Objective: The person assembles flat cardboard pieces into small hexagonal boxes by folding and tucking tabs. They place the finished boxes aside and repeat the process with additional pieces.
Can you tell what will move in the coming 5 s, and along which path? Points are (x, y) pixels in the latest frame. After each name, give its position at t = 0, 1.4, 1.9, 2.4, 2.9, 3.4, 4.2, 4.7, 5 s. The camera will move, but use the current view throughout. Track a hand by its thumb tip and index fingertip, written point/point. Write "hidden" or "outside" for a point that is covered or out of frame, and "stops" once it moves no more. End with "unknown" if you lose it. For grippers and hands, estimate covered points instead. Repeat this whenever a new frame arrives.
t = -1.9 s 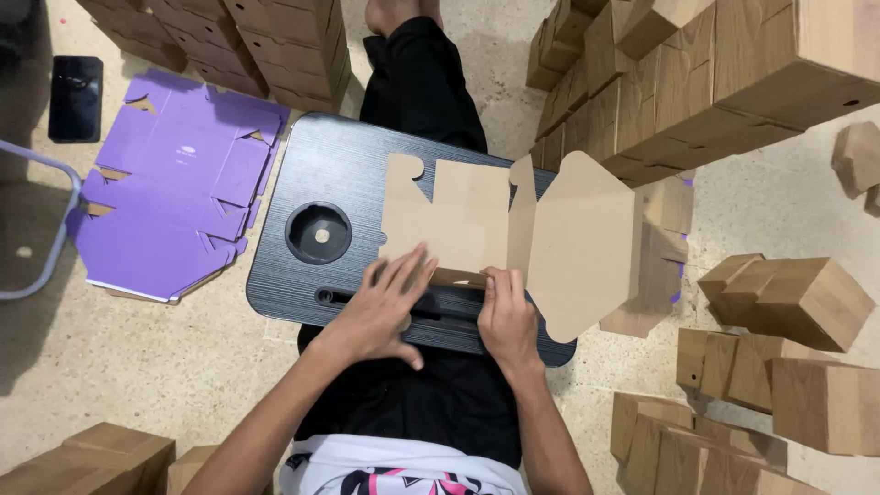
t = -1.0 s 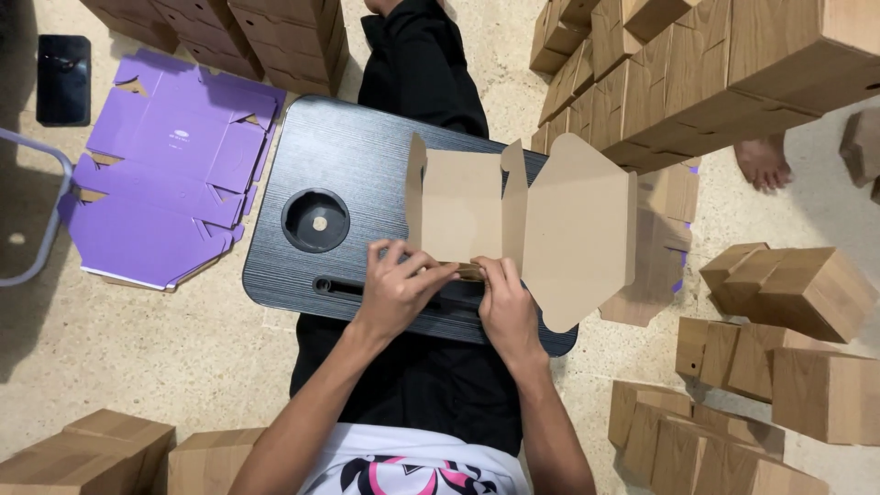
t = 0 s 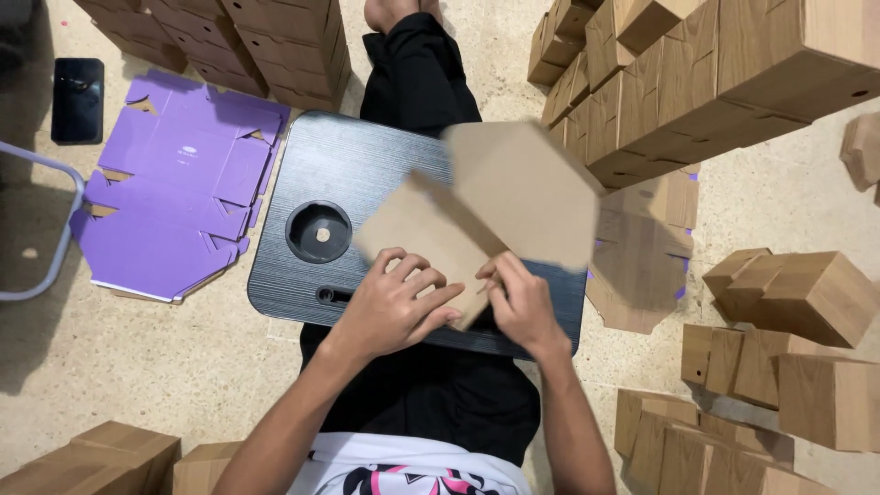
wood-grain cardboard box: (461, 234) (435, 261) (431, 248) (433, 244) (433, 240) (435, 239) (434, 239) (438, 237) (442, 237)
left hand: (459, 311)/(459, 290) (428, 357)/(445, 298) (417, 305)/(437, 297) (434, 283)/(438, 284) (438, 284)/(449, 281) (449, 286)/(452, 280) (461, 292)/(458, 278) (475, 296)/(471, 246) (432, 348)/(450, 302)
right hand: (488, 277)/(483, 281) (506, 348)/(482, 341) (489, 358)/(494, 338) (496, 320)/(481, 320) (495, 289)/(483, 274) (494, 290)/(479, 272) (497, 281)/(489, 266) (488, 281)/(478, 257) (474, 274)/(466, 261)

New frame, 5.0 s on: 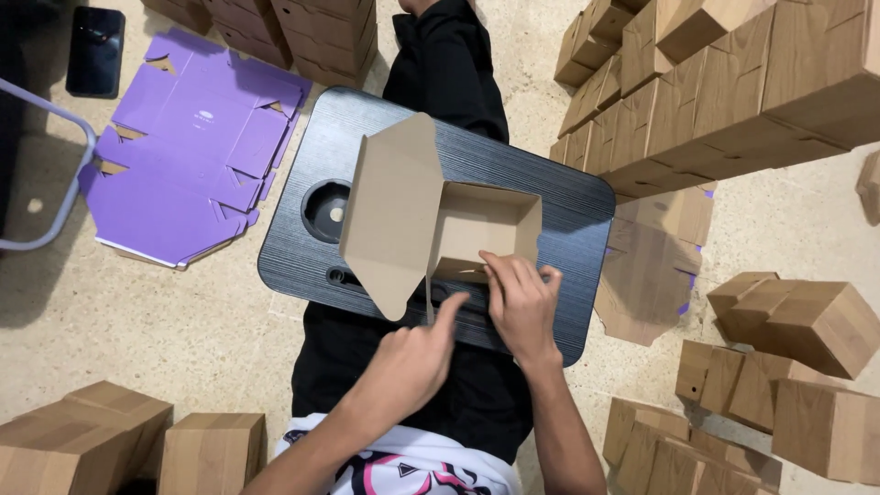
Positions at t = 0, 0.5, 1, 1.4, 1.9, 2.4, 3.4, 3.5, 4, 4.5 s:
wood-grain cardboard box: (459, 228) (462, 229) (453, 227) (459, 223) (476, 224) (477, 225) (479, 222) (480, 221) (483, 221) (493, 228)
left hand: (440, 339)/(462, 294) (427, 307)/(446, 288) (451, 282)/(458, 270) (452, 277)/(460, 257) (434, 236)/(433, 205) (434, 226)/(421, 192) (437, 215)/(436, 186) (438, 217)/(435, 187) (402, 178)/(412, 149) (444, 245)/(449, 197)
right hand: (487, 268)/(481, 255) (475, 277)/(490, 284) (474, 270)/(484, 285) (480, 273)/(474, 285) (487, 286)/(465, 275) (521, 238)/(535, 219) (524, 243)/(532, 212) (523, 239)/(533, 211) (567, 231)/(580, 194) (578, 272)/(561, 230)

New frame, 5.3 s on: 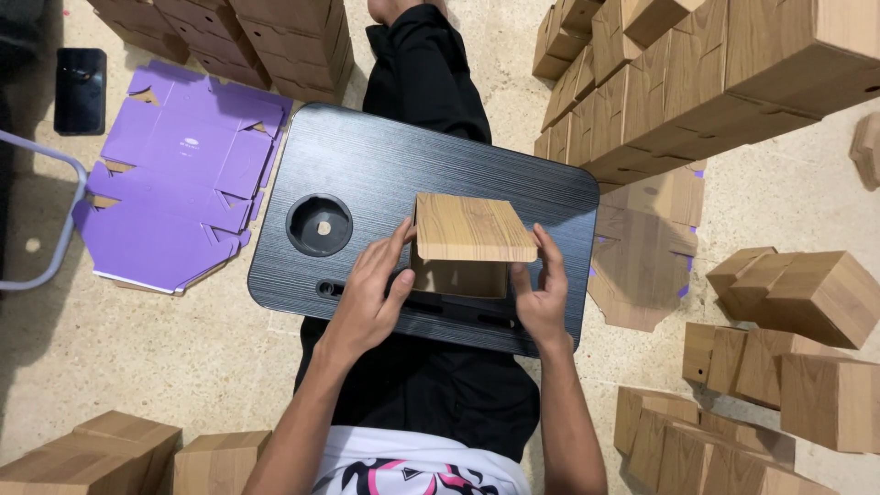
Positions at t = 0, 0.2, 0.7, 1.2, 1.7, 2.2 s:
left hand: (410, 270)/(407, 216) (407, 268)/(408, 217) (412, 273)/(415, 228) (423, 282)/(425, 248) (420, 282)/(428, 272) (414, 238)/(408, 199)
right hand: (516, 264)/(539, 228) (512, 262)/(529, 225) (499, 275)/(506, 242) (489, 281)/(494, 254) (495, 285)/(491, 265) (506, 232)/(514, 196)

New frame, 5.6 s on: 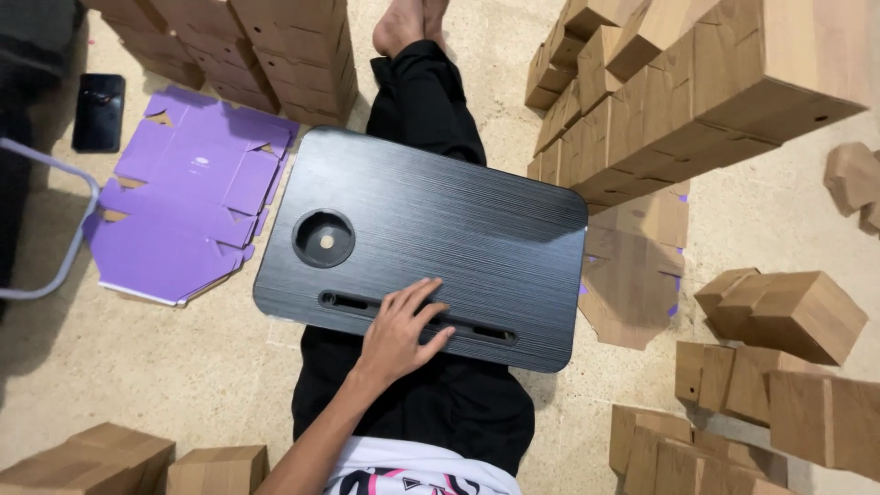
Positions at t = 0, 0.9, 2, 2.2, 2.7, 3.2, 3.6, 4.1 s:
right hand: (831, 454)/(821, 432) (571, 319)/(589, 292) (592, 298)/(607, 294) (595, 293)/(616, 293) (576, 282)/(593, 296) (591, 286)/(583, 269) (585, 277)/(592, 278) (619, 289)/(626, 283)

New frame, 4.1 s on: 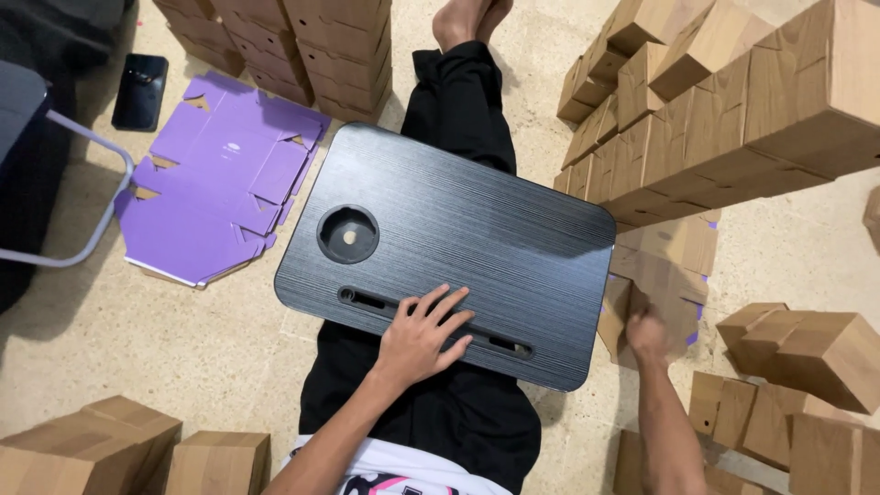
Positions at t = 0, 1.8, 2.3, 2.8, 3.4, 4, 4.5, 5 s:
flat wood-grain cardboard blank: (657, 286) hidden (478, 325) (464, 317) (451, 319) (449, 322) (449, 327) (444, 330)
left hand: (471, 337)/(470, 314) (465, 359)/(476, 322) (419, 297)/(445, 298) (400, 264)/(392, 238) (427, 262)/(425, 240) (418, 260)/(420, 242) (412, 261)/(412, 242) (409, 265)/(408, 249)
right hand: (637, 313)/(645, 308) (815, 381)/(780, 348) (490, 269)/(511, 217) (463, 272)/(479, 231) (468, 268)/(477, 233) (493, 259)/(526, 230) (496, 259)/(526, 229) (494, 268)/(516, 241)

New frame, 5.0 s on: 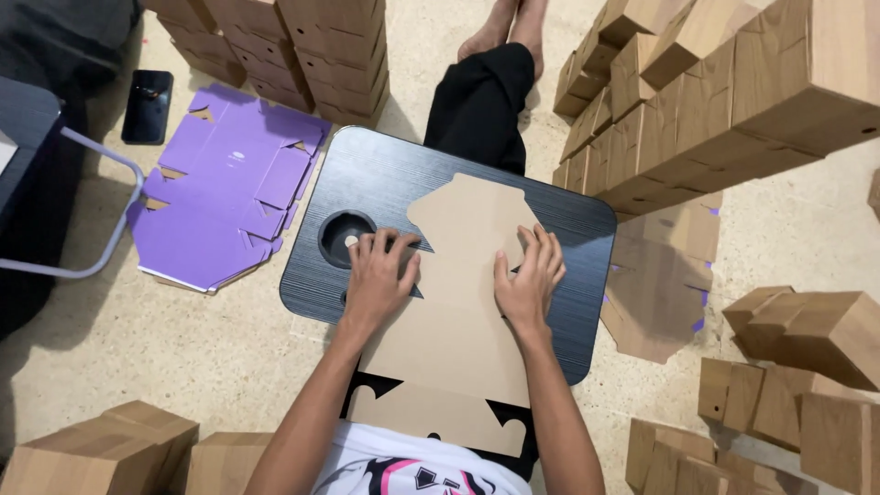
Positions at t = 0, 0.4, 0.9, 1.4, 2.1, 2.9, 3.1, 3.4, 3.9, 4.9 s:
flat wood-grain cardboard blank: (454, 316) (453, 309) (459, 305) (461, 303) (465, 292) (465, 296) (469, 295) (473, 291) (480, 295) (481, 304)
left hand: (417, 257)/(415, 242) (417, 253)/(416, 239) (417, 251)/(418, 240) (424, 253)/(422, 231) (432, 260)/(432, 241) (432, 231)/(397, 183) (427, 214)/(405, 181) (437, 218)/(420, 177) (490, 205)/(479, 152) (485, 209)/(498, 166)
right hand: (500, 256)/(520, 229) (499, 254)/(511, 233) (503, 251)/(510, 234) (517, 245)/(526, 229) (533, 235)/(554, 211) (545, 236)/(557, 216) (548, 232)/(559, 213) (551, 230)/(559, 211) (558, 244)/(565, 220) (506, 199)/(523, 185)

